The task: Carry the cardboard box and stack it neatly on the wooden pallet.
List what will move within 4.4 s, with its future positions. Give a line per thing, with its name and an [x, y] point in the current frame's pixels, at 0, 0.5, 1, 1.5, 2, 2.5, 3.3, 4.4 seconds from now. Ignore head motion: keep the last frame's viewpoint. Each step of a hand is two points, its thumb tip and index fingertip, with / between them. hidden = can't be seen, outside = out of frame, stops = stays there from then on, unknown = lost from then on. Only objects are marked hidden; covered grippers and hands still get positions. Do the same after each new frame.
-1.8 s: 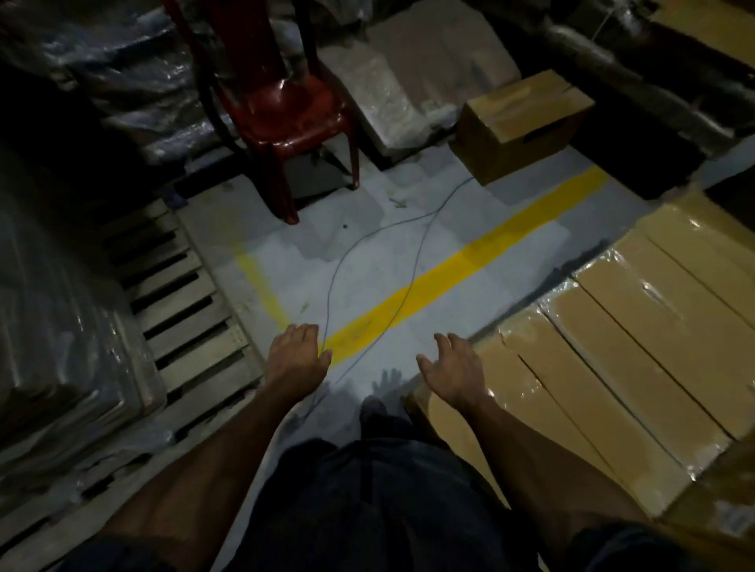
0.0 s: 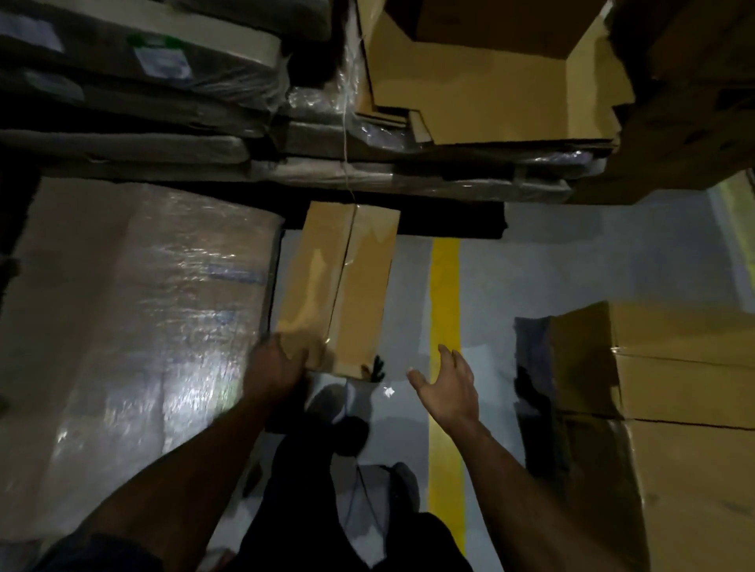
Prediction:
cardboard box with clear tape: [339, 287] [339, 287] [340, 285] [364, 340] [451, 454] [572, 455] outside outside
left hand: [309, 348]/[297, 348] [306, 289]/[293, 287] [316, 284]/[298, 278] [343, 327]/[319, 319] [406, 453]/[373, 375] [534, 414]/[532, 332] outside outside
right hand: [409, 367]/[443, 344] [361, 300]/[396, 302] [357, 296]/[382, 289] [387, 343]/[414, 338] [490, 514]/[553, 499] [628, 532]/[744, 561] outside outside

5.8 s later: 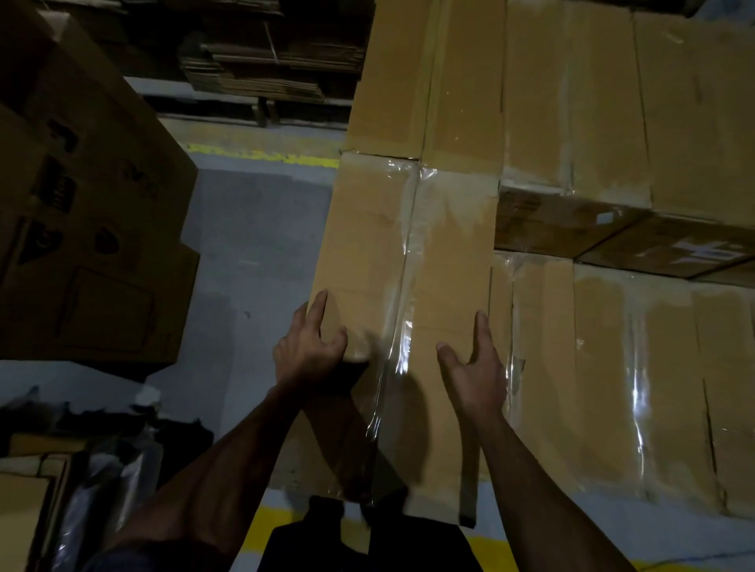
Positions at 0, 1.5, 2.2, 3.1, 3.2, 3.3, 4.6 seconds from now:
cardboard box with clear tape: [395, 324] [385, 366] [388, 364] [382, 390] [387, 402] stops
left hand: [344, 325]/[318, 290] [306, 470]/[285, 418] [309, 475]/[285, 420] [296, 521]/[289, 464] [299, 553]/[297, 491] outside/[311, 530] outside
right hand: [442, 342]/[487, 310] [437, 491]/[471, 453] [440, 491]/[473, 453] [435, 562]/[464, 531] outside outside outside

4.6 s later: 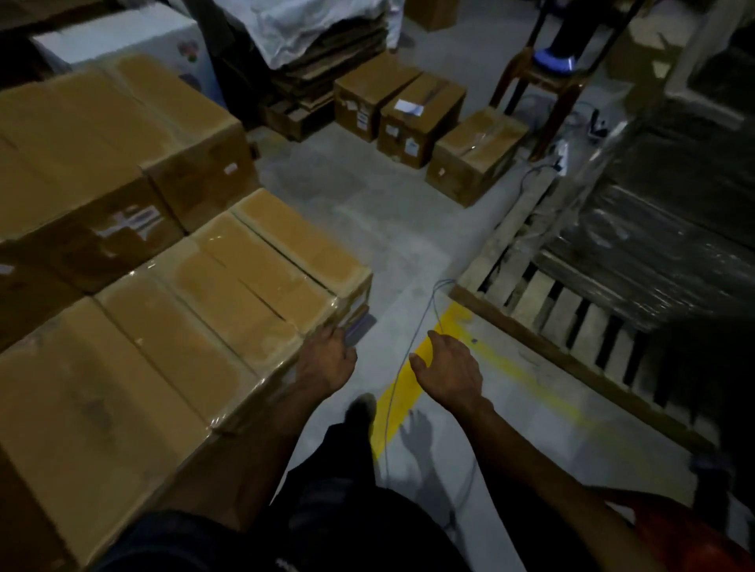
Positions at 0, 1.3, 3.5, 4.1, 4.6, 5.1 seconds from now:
cardboard box with white label and blue printed tape: [421, 118] [421, 118] [422, 114] [417, 82] [395, 46] [356, 4]
left hand: [351, 347]/[339, 344] [410, 64]/[398, 69] [411, 93]/[401, 90] [407, 51]/[391, 51] [384, 14]/[362, 13] outside
right hand: [413, 352]/[432, 329] [449, 69]/[457, 69] unknown

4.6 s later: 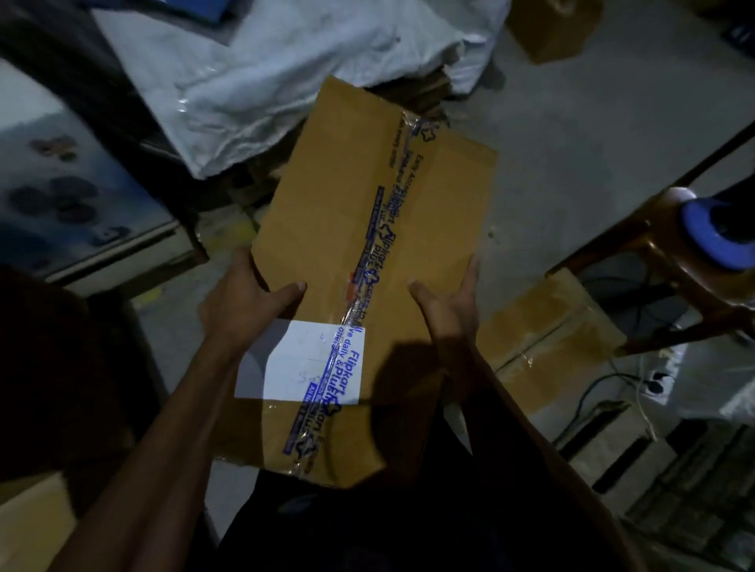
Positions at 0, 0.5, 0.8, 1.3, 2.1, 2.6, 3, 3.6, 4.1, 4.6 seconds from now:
cardboard box with white label and blue printed tape: [360, 283] [125, 354] outside outside hidden hidden hidden hidden hidden hidden
left hand: [302, 283]/[261, 261] [69, 397]/outside outside outside unknown
right hand: [407, 278]/[476, 256] [235, 290]/[306, 231] [146, 362]/[212, 266] outside unknown

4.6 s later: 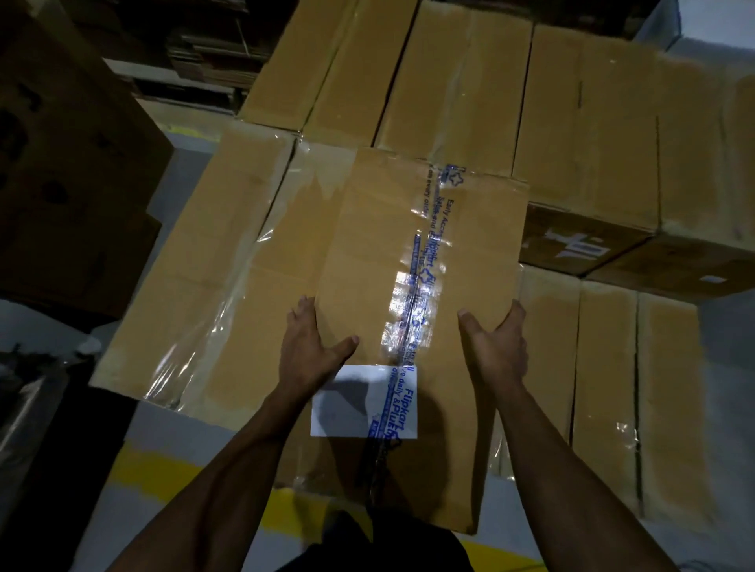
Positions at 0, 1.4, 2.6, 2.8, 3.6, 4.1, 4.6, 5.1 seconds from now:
cardboard box with white label and blue printed tape: [407, 328] [404, 316] [398, 314] [400, 313] [401, 310] [401, 306] [403, 305] [401, 326]
left hand: [358, 336]/[308, 298] [354, 321]/[321, 295] [282, 435]/[292, 391] [280, 432]/[293, 391] [272, 438]/[282, 403] [274, 435]/[282, 401] [271, 444]/[286, 396] [157, 341]/[130, 321]
right hand: [465, 310]/[512, 301] [450, 294]/[488, 290] [388, 472]/[447, 413] [387, 471]/[446, 411] [407, 466]/[451, 415] [408, 465]/[451, 420] [396, 454]/[435, 413] [265, 391]/[280, 400]

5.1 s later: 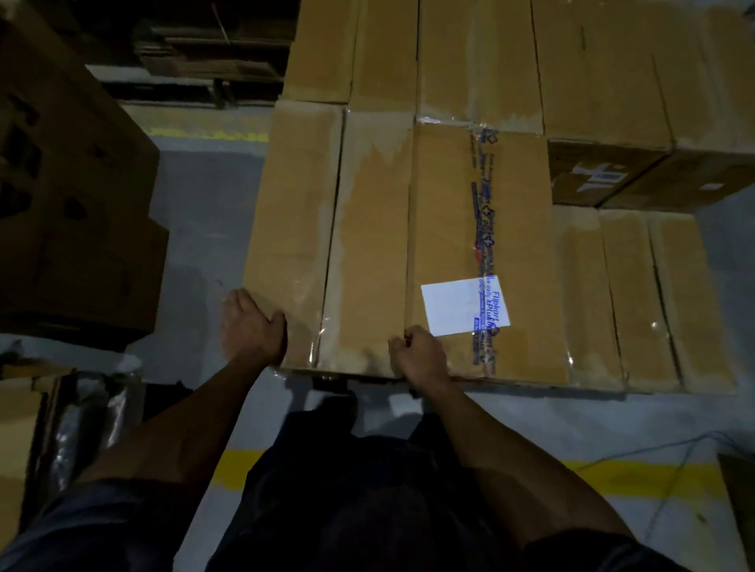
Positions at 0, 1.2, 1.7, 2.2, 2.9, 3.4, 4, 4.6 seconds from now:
left hand: [277, 314]/[243, 303] [336, 336]/[324, 312] [576, 470]/[552, 433] outside outside outside outside outside
right hand: [394, 336]/[403, 343] [442, 381]/[457, 367] [660, 520]/[675, 509] outside outside outside outside outside

